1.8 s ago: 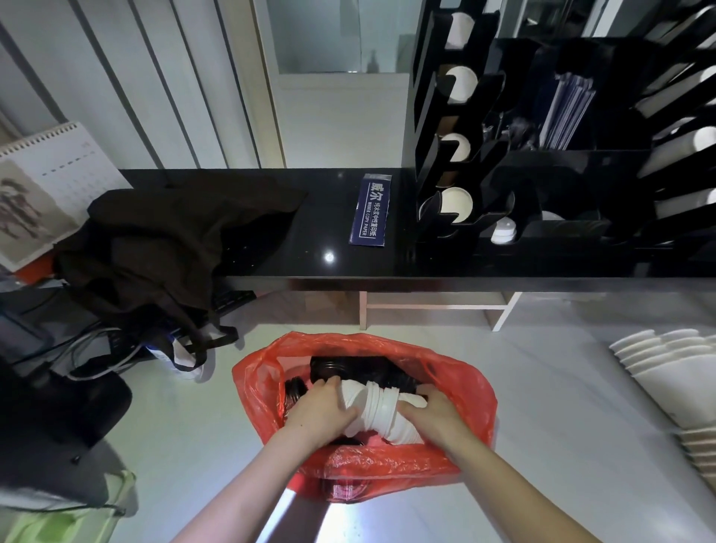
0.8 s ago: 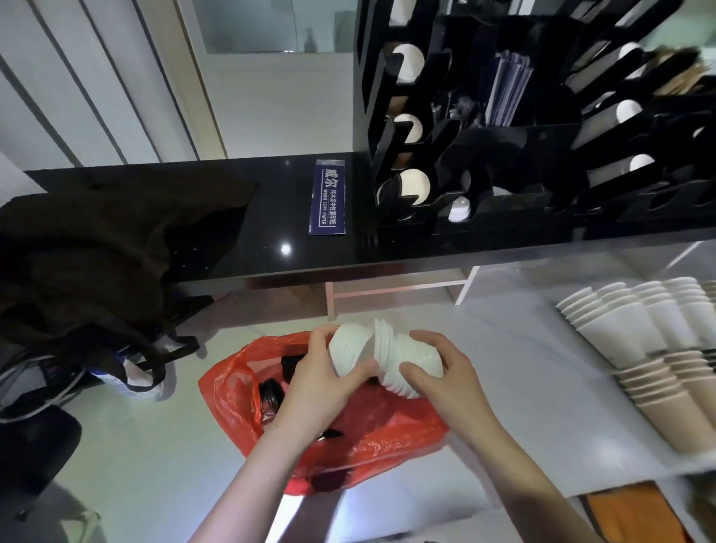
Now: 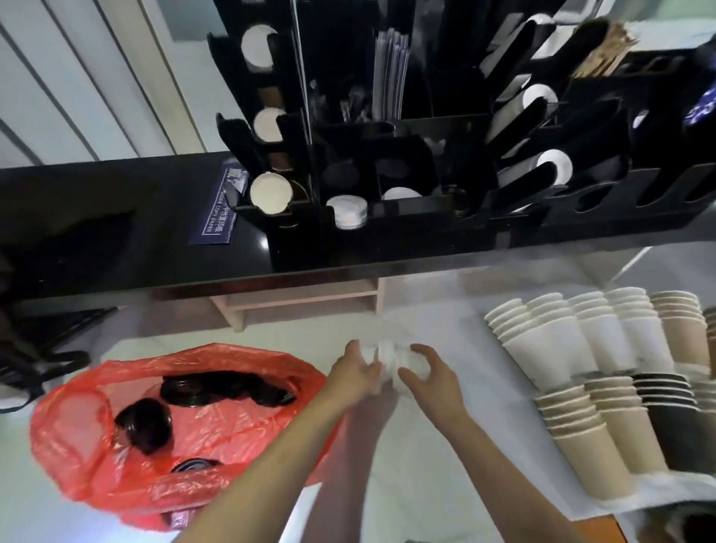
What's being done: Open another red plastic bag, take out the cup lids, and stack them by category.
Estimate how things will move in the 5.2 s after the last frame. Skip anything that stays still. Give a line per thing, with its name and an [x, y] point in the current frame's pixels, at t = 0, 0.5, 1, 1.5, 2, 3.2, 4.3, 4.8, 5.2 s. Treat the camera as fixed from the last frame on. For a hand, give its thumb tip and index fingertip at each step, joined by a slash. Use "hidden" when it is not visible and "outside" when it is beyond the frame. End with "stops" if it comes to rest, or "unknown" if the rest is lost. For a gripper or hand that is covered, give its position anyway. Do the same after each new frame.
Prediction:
stack of white cup lids: [389, 364] [374, 362] [366, 368] stops
stack of small black cup lids: [252, 387] [252, 387] [252, 387] [252, 387] [238, 371] [283, 380] [274, 377] [284, 384] [282, 389]
thick stack of black cup lids: [187, 390] [187, 390] [187, 390] [187, 390] [198, 379] stops
left hand: [382, 358]/[363, 350] [344, 348]/[334, 340] [273, 358]/[282, 365] [177, 390]/[192, 381] [165, 383]/[172, 347] [258, 391]/[254, 379] [275, 399]/[256, 356] [286, 406]/[265, 362] [274, 408]/[257, 368]
right hand: [401, 374]/[411, 350] [391, 365]/[399, 334] [335, 355]/[326, 341] [259, 387]/[239, 380] [255, 374]/[238, 349] [300, 373]/[297, 380] [293, 378]/[287, 377] [302, 352]/[302, 358] [302, 371]/[299, 377]

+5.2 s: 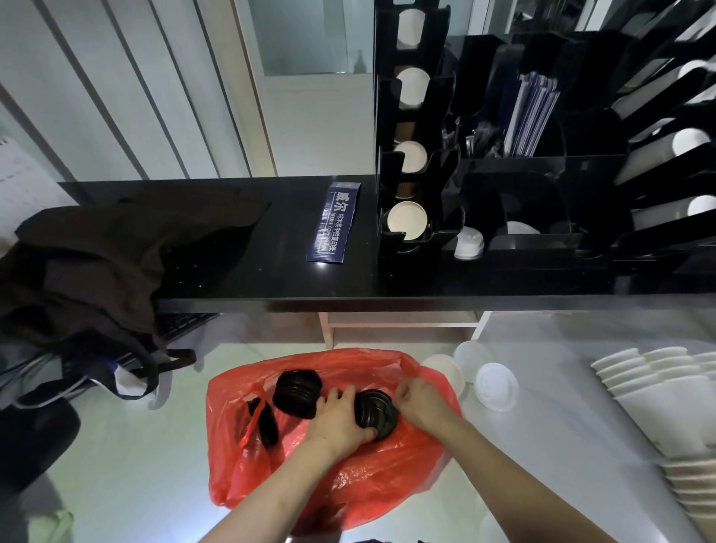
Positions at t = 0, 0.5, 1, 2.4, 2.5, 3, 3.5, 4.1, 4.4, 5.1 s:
large white cup lids: hidden hidden outside outside outside outside outside [518, 510] [502, 498] [479, 474]
stack of small black cup lids: [375, 412] [367, 416] [436, 380] [498, 426] stops
left hand: [376, 432]/[355, 388] [382, 427]/[358, 395] [445, 402]/[421, 351] [530, 489]/[532, 474] [533, 499]/[529, 477] [519, 513]/[516, 480] [511, 512]/[506, 465] [486, 496]/[488, 462] [464, 477]/[473, 452] [452, 466]/[468, 462]
right hand: [401, 397]/[398, 403] [384, 409]/[383, 418] [450, 363]/[445, 359] [587, 497]/[584, 492] [580, 520]/[580, 517] outside outside [546, 530]/[551, 512] [527, 512]/[532, 501] [503, 458]/[508, 455]

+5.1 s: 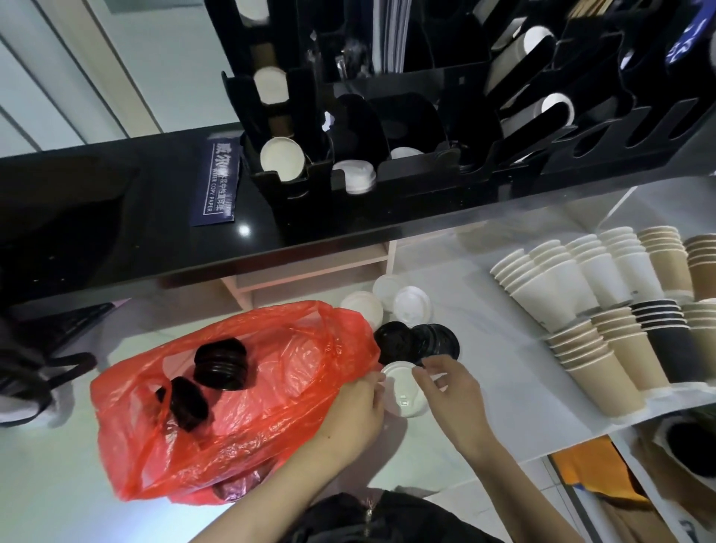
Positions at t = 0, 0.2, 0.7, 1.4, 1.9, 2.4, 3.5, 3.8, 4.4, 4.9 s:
thick stack of black cup lids: [222, 365] [222, 365] [222, 365] [208, 364] [210, 373] [231, 388] [462, 302] [455, 301] stops
stack of wide black cup lids: [187, 403] [187, 403] [187, 403] [187, 403] [193, 410] [200, 408] [432, 337] [453, 344] [483, 343] [481, 340]
left hand: [375, 389]/[389, 381] [355, 381]/[370, 378] [200, 385]/[207, 369] [125, 406]/[145, 382] [188, 388]/[154, 399] [179, 395]/[167, 386] [424, 323]/[415, 319] [450, 332]/[437, 328] [477, 346]/[469, 344] [437, 350]/[441, 344]
right hand: [417, 369]/[421, 365] [398, 358]/[393, 353] [252, 365]/[243, 353] [212, 379]/[201, 351] [212, 378]/[214, 367] [228, 378]/[230, 360] [481, 298]/[477, 313] [477, 304]/[484, 320] [499, 342]/[496, 340] [496, 348]/[500, 341]

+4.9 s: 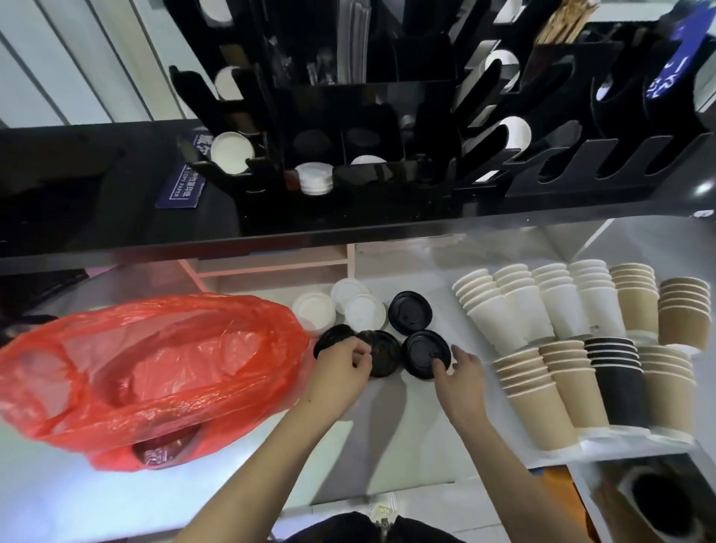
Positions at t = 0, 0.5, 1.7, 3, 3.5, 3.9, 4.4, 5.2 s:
red plastic bag: [151, 377] [151, 377] [151, 377] [151, 377] [151, 377] [151, 377] [155, 406] [174, 427]
short stack of black cup lids: hidden hidden [145, 432] [401, 397] [390, 401] stops
left hand: [364, 356]/[371, 351] [207, 360]/[213, 343] [139, 457]/[116, 394] [320, 418]/[314, 387] [309, 415]/[311, 384] [191, 416]/[194, 389] [35, 430]/[16, 408] [62, 448]/[76, 430]
right hand: [438, 364]/[446, 358] [294, 338]/[286, 327] [150, 433]/[152, 422] [416, 405]/[423, 403] [407, 401]/[414, 390] [282, 373]/[289, 363] [236, 368]/[236, 357] [240, 407]/[241, 403]

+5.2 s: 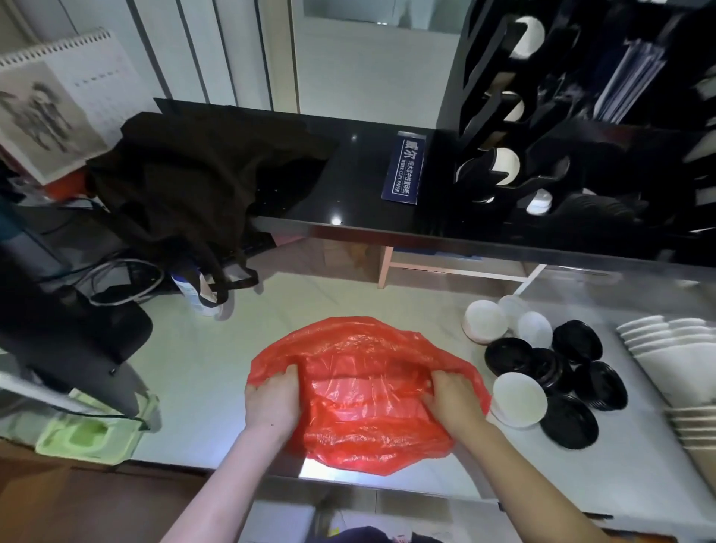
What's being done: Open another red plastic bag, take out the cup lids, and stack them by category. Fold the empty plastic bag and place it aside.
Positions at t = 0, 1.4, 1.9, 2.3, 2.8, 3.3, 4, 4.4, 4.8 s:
red plastic bag: [364, 394] [408, 425] [550, 486] outside hidden hidden hidden hidden hidden
left hand: [292, 388]/[297, 376] [323, 403]/[335, 388] [518, 481]/[543, 456] outside unknown
right hand: [428, 392]/[428, 388] [516, 431]/[527, 403] [678, 489]/[654, 499] outside unknown

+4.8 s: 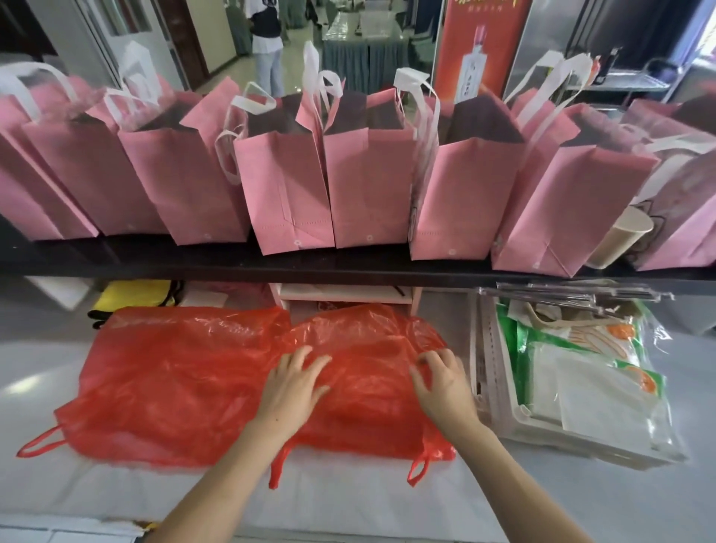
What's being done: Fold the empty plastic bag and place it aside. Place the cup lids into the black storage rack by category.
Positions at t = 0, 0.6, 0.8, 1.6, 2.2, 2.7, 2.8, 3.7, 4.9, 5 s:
red plastic bag: [364, 383] [373, 397] [377, 401] [377, 401] hidden hidden hidden hidden hidden hidden
left hand: [324, 388]/[327, 358] [345, 407]/[339, 378] [333, 389]/[326, 369] outside unknown
right hand: [413, 370]/[419, 363] [401, 399]/[416, 370] [393, 384]/[394, 368] outside unknown

